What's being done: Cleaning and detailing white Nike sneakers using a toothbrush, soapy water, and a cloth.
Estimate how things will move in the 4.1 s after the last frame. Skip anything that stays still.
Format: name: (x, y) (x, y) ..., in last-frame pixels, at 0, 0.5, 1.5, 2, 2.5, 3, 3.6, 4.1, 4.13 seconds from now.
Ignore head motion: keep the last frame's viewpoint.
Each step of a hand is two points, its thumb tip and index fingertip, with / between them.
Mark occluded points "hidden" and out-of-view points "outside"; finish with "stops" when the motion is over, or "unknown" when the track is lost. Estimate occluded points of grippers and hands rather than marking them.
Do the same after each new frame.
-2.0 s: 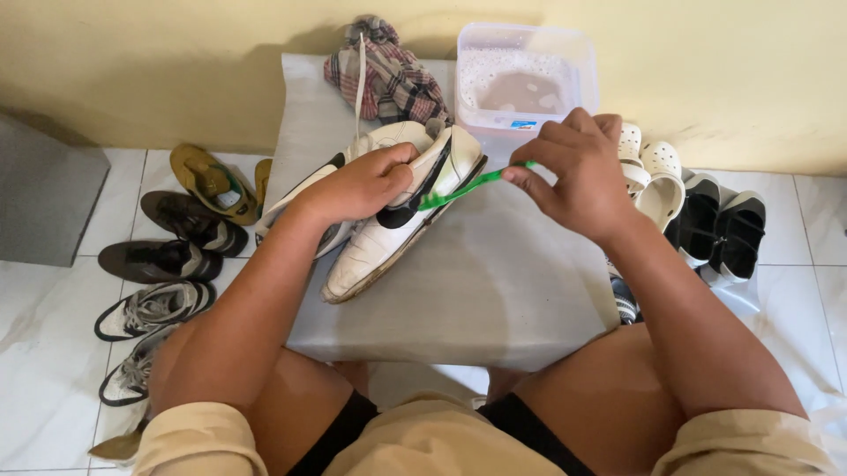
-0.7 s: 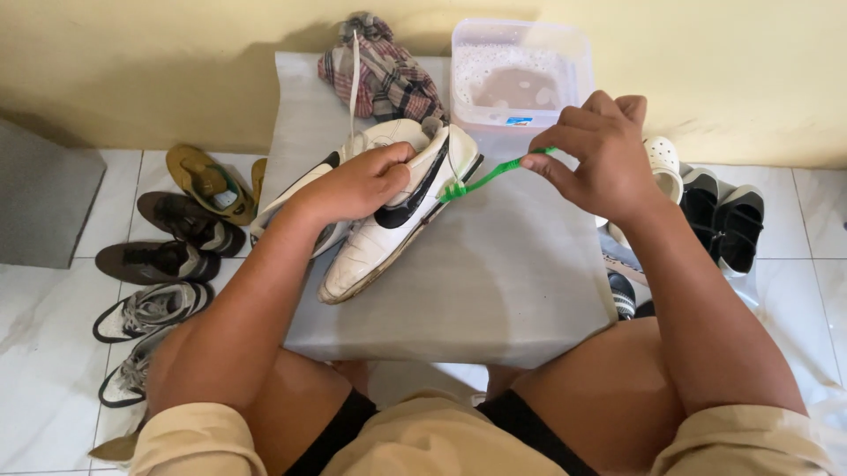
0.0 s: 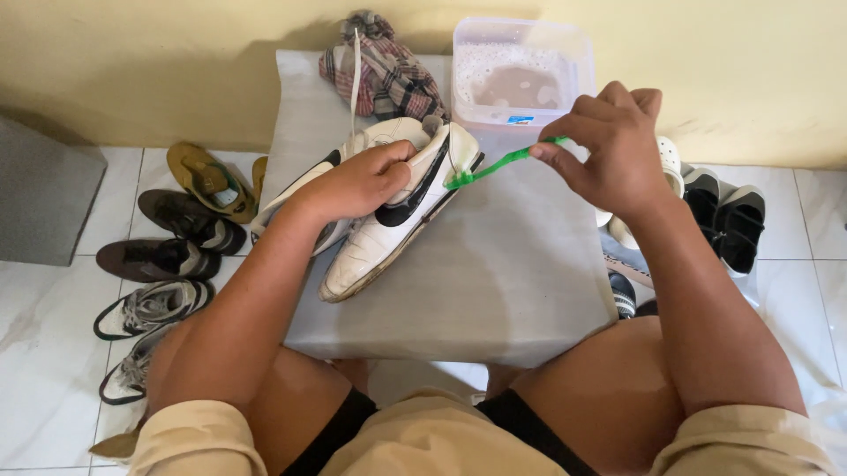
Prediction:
green toothbrush: (507, 160) (493, 172) (505, 163) (508, 160) (506, 164) (507, 157) (505, 167) (504, 154) (500, 159)
left hand: (397, 169)/(413, 178) (400, 169)/(413, 180) (399, 169)/(412, 179) (399, 166)/(394, 179) (401, 169)/(410, 180) stops
right hand: (530, 147)/(547, 143) (515, 161)/(531, 158) (529, 151)/(543, 149) (529, 150)/(542, 146) (529, 151)/(543, 150) (530, 146)/(543, 145) (527, 157)/(541, 154) (531, 145)/(544, 143) (525, 152)/(538, 149)

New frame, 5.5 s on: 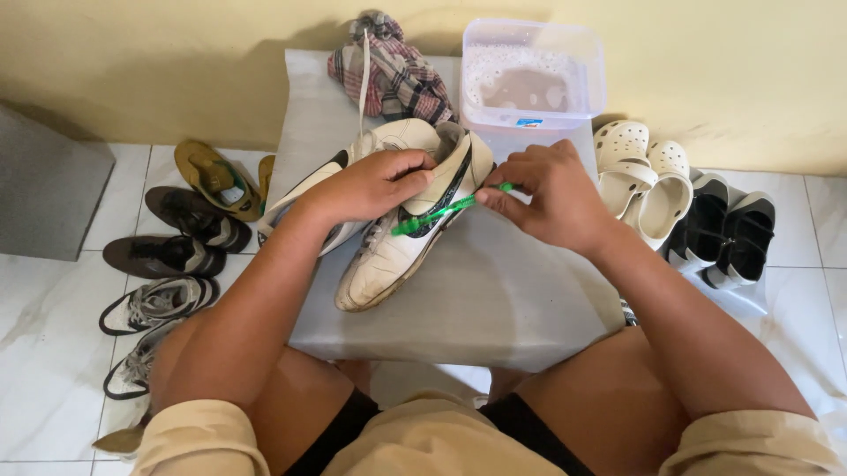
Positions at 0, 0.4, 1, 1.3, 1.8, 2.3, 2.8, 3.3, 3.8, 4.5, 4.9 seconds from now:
green toothbrush: (451, 208) (475, 193) (494, 179) (478, 193) (491, 180) (500, 166) (518, 148) (575, 108) (588, 102) (585, 100) (601, 81)
left hand: (424, 174)/(432, 185) (425, 176)/(432, 187) (419, 174)/(433, 180) (420, 171)/(438, 172) (417, 168)/(434, 170) (418, 169)/(435, 170) (419, 170)/(436, 168) (428, 169)/(414, 189) stops
right hand: (473, 195)/(488, 195) (498, 180)/(509, 181) (517, 166)/(525, 172) (506, 177)/(514, 180) (515, 168)/(524, 170) (528, 158)/(538, 161) (548, 143)/(560, 144) (605, 110)/(600, 109) (612, 97)/(597, 103) (618, 94)/(599, 106) (653, 102)/(637, 82)

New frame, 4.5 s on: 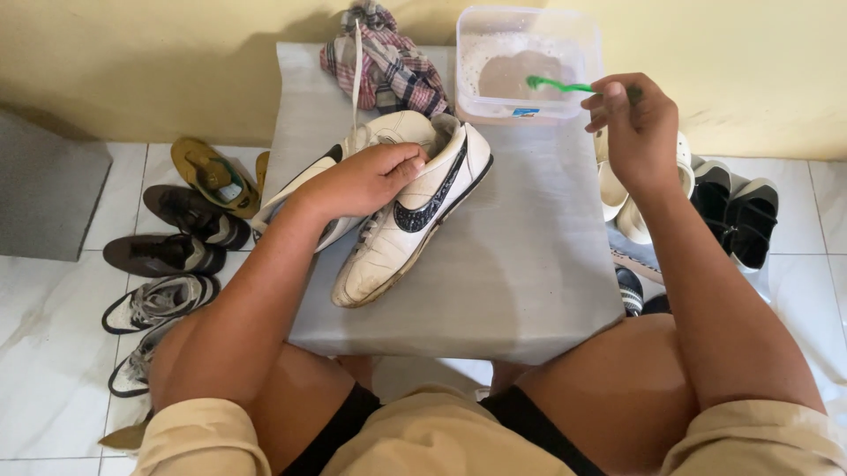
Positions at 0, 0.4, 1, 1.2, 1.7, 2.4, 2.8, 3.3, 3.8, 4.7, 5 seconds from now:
green toothbrush: (580, 87) (596, 68) (580, 79) (582, 89) (487, 162) (427, 251) (427, 258) (438, 221) (424, 262) (426, 257) (420, 266)
left hand: (424, 161)/(405, 182) (421, 162)/(409, 183) (417, 163)/(416, 183) (417, 162)/(418, 182) (411, 164)/(433, 163) (422, 165)/(427, 177) (424, 164)/(429, 175) (421, 165)/(425, 176) stops
right hand: (614, 80)/(595, 93) (650, 88)/(634, 68) (613, 129)/(594, 113) (613, 132)/(599, 113) (542, 175)/(525, 183) (456, 234)/(464, 239) (459, 241)/(464, 256) (475, 209)/(480, 221) (455, 244)/(461, 254) (459, 243)/(462, 252) (454, 251)/(458, 257)

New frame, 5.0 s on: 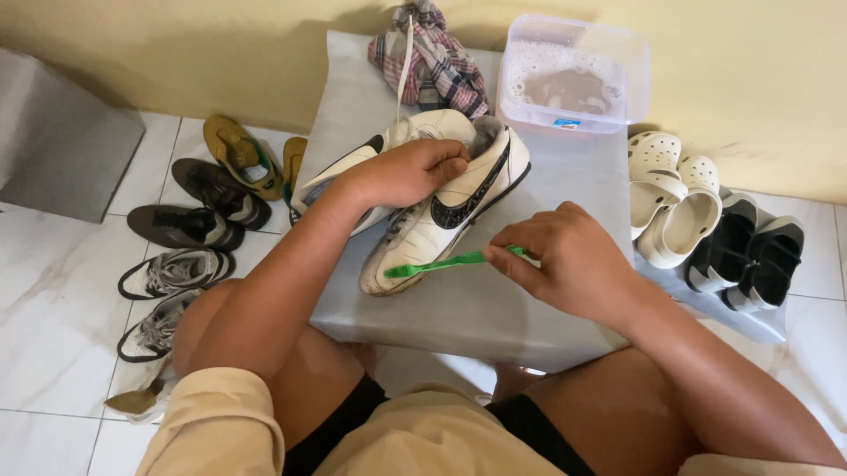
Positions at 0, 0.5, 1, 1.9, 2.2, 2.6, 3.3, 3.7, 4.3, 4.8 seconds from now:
green toothbrush: (455, 260) (469, 240) (472, 228) (471, 232) (469, 238) (465, 262) (483, 210) (461, 241) (474, 227) (480, 247)
right hand: (491, 249)/(494, 256) (505, 234)/(511, 240) (509, 223)/(517, 230) (507, 228)/(515, 233) (507, 232)/(512, 239) (496, 250)/(501, 256) (523, 206)/(529, 213) (494, 237)/(501, 241) (511, 225)/(518, 233) (515, 236)/(519, 246)

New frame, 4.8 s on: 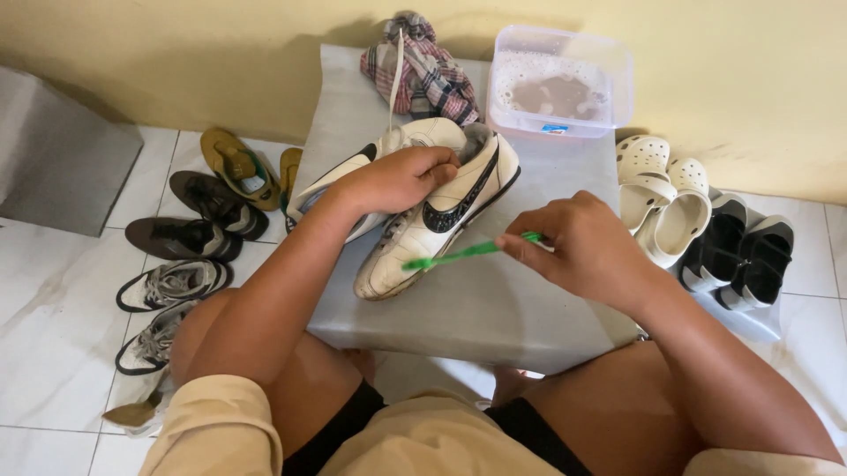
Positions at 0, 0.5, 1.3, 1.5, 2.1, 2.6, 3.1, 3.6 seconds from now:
green toothbrush: (472, 250) (475, 250) (647, 84) (636, 106) (652, 124) (627, 161) (620, 170) (555, 214)
white Nike sneaker with black swoosh: (438, 216) (438, 215) (454, 217) (456, 217) (451, 203) (459, 180) (460, 147) (459, 140)
left hand: (455, 169)/(454, 183) (457, 169)/(456, 182) (451, 162)/(450, 176) (455, 162)/(452, 176) (447, 148)/(453, 155) (426, 138)/(434, 133) (429, 91)/(433, 100) (439, 85)/(431, 108)
right hand: (505, 239)/(510, 249) (506, 240)/(510, 247) (684, 91)/(666, 90) (657, 104)/(641, 104) (680, 164)/(655, 153) (631, 213)/(639, 177) (624, 231)/(622, 201) (571, 271)/(557, 241)

